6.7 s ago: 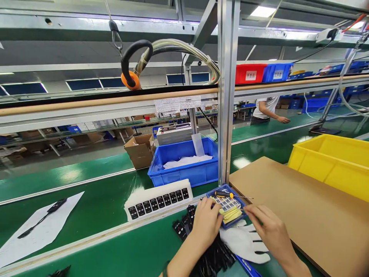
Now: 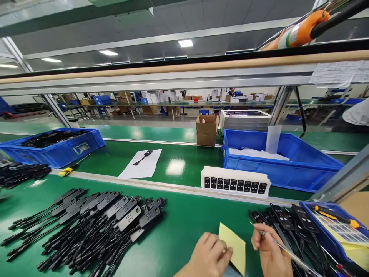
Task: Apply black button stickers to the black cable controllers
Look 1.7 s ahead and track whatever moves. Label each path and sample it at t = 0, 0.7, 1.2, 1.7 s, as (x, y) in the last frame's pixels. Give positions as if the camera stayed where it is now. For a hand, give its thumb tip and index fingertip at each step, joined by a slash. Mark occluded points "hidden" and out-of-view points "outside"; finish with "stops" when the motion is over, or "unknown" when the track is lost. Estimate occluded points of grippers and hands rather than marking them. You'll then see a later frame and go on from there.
clear ballpoint pen: (283, 248) (242, 237) (242, 241) (243, 240)
left hand: (228, 251)/(231, 252) (247, 266)/(244, 260) (256, 268)/(252, 258) (254, 267)/(250, 258)
right hand: (264, 232)/(254, 227) (227, 239)/(232, 245) (226, 237)/(234, 247) (226, 237)/(235, 248)

